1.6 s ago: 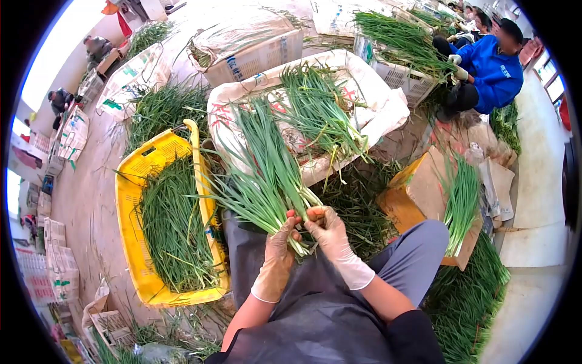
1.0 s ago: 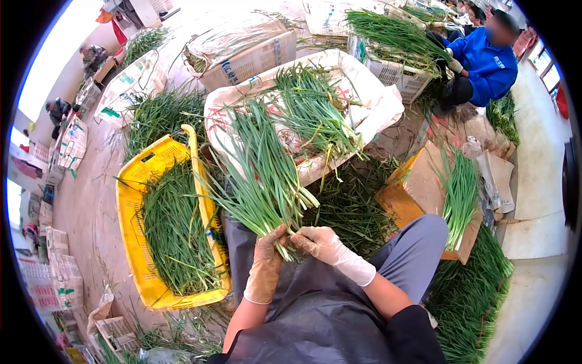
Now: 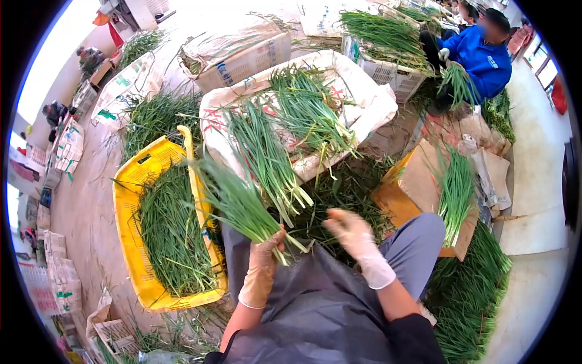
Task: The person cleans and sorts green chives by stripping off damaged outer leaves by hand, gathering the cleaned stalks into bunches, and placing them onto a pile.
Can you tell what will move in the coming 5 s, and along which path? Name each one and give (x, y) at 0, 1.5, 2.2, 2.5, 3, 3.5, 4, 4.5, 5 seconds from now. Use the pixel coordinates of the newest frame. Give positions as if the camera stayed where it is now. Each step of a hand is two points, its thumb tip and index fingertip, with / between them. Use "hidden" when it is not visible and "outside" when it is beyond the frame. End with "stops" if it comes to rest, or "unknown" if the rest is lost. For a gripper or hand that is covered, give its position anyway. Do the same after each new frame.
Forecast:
bunch of green chives: (244, 209) (249, 214) (221, 196) (235, 205) (211, 201) (233, 220) (221, 225) (210, 220) (222, 219)
left hand: (279, 231)/(278, 226) (276, 239)/(280, 230) (240, 213)/(241, 214) (262, 221)/(263, 219) (230, 214)/(234, 211) (265, 241)/(265, 237) (264, 250)/(266, 244) (234, 233)/(236, 231) (246, 235)/(248, 233)
right hand: (327, 225)/(335, 209) (285, 240)/(285, 243) (298, 196)/(302, 190) (294, 193)/(298, 192) (338, 245)/(335, 235) (295, 230)/(291, 236) (271, 255)/(270, 246) (285, 199)/(289, 200) (328, 246)/(332, 244)

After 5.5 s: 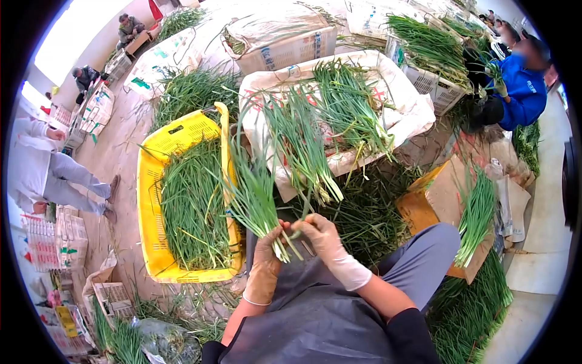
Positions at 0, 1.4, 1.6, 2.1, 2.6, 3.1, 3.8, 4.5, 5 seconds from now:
bunch of green chives: (255, 202) (244, 198) (261, 195) (229, 196) (251, 191) (274, 190) (257, 191) (268, 201) (250, 193)
left hand: (279, 227)/(280, 222) (266, 217)/(265, 214) (289, 225)/(290, 221) (246, 208)/(254, 210) (270, 208)/(273, 205) (306, 207)/(305, 204) (277, 211)/(278, 208) (298, 228)/(295, 225) (262, 216)/(268, 214)
right hand: (302, 225)/(299, 228) (360, 239)/(366, 236) (296, 233)/(296, 210) (352, 244)/(356, 240) (332, 180)/(331, 193) (313, 210)/(320, 213) (428, 214)/(417, 216) (300, 231)/(310, 232) (313, 203)/(313, 208)

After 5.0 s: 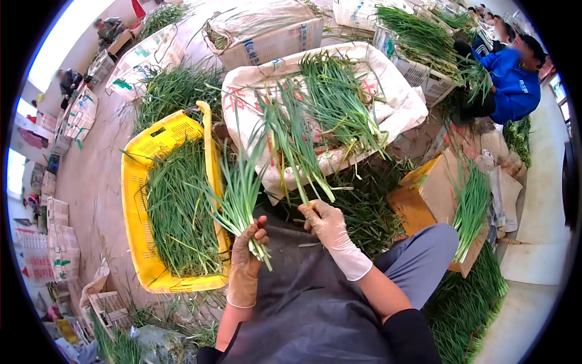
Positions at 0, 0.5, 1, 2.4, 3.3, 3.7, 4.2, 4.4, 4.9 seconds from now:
bunch of green chives: (236, 200) (250, 202) (255, 196) (281, 205) (273, 208) (260, 224) (254, 260) (308, 266) (332, 243)
left hand: (251, 225)/(257, 221) (271, 232)/(271, 228) (281, 223)/(282, 216) (304, 235)/(299, 227) (296, 242)/(293, 232) (277, 273)/(273, 260) (257, 320)/(251, 291) (279, 339)/(275, 313) (306, 322)/(301, 298)
right hand: (304, 208)/(305, 213) (345, 241)/(354, 238) (301, 230)/(300, 234) (315, 245)/(317, 246) (308, 226)/(306, 229) (291, 218)/(295, 184) (337, 243)/(347, 219) (342, 264)/(344, 256) (309, 286)/(318, 262)

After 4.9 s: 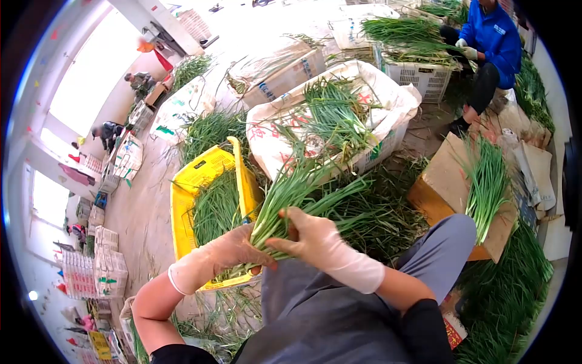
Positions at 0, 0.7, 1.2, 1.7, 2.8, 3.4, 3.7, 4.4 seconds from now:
bunch of green chives: (293, 200) (293, 194) (291, 204) (299, 211) (312, 211) (316, 206) (310, 207) (405, 88)
left hand: (275, 264)/(276, 247) (274, 258)/(276, 242) (300, 236)/(303, 228) (308, 248)/(306, 234) (313, 244)/(315, 234) (301, 230)/(315, 239) (323, 263)/(316, 266) (457, 167)/(441, 129)
right hand: (278, 235)/(287, 217) (266, 222)/(257, 213) (305, 255)/(297, 245) (364, 179)/(364, 173) (315, 264)/(311, 256) (313, 229)/(318, 223) (308, 236)/(314, 222) (425, 185)/(463, 150)

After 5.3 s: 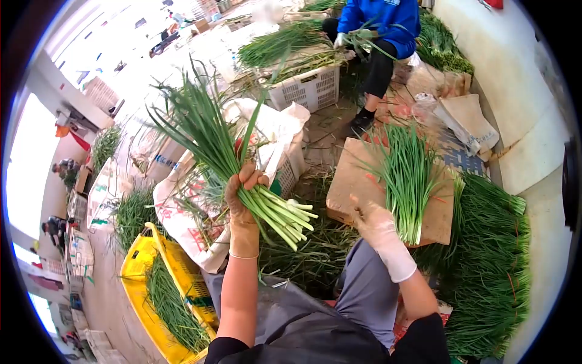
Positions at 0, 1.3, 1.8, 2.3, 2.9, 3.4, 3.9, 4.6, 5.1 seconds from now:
bunch of green chives: (223, 155) (183, 250) (180, 250) (172, 247) (192, 235) (211, 222) (358, 186) (361, 119) (373, 55)
left hand: (233, 181)/(241, 147) (191, 277)/(189, 240) (187, 272)/(187, 242) (181, 267)/(181, 241) (206, 250)/(204, 235) (236, 230)/(233, 227) (186, 208)/(181, 205) (260, 245)/(259, 244) (282, 251)/(283, 240)
right hand: (354, 212)/(355, 198) (223, 289)/(207, 273) (306, 250)/(303, 243) (261, 300)/(261, 296) (250, 283)/(260, 282) (261, 266)/(262, 230) (403, 241)/(405, 234) (404, 136)/(400, 123) (401, 75)/(413, 82)

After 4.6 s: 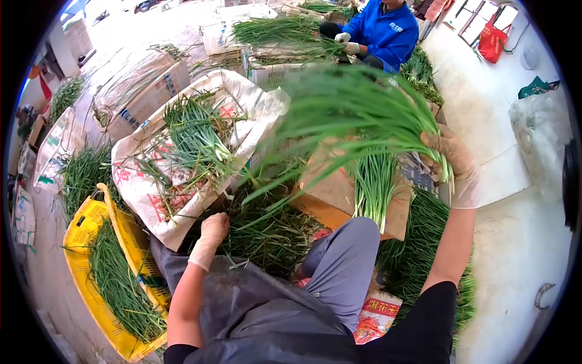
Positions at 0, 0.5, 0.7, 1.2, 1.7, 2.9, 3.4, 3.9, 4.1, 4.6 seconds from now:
bunch of green chives: (373, 114) (393, 70) (350, 100) (420, 96) (436, 123) (374, 186) (374, 186) (374, 186) (374, 186) (376, 168)
pile of cleaned chives: (373, 182) (373, 182) (373, 182) (373, 182) (373, 182) (373, 182) (373, 182) (373, 182) (373, 182) (376, 168)
left hand: (228, 221)/(227, 219) (264, 225)/(265, 214) (342, 170)/(352, 161) (261, 173)/(257, 168) (351, 198)/(345, 194) (156, 270)/(154, 255) unknown
right hand: (418, 133)/(408, 124) (420, 92)/(420, 99) (382, 129)/(380, 123) (455, 127)/(461, 128) (429, 155)/(437, 158) outside unknown

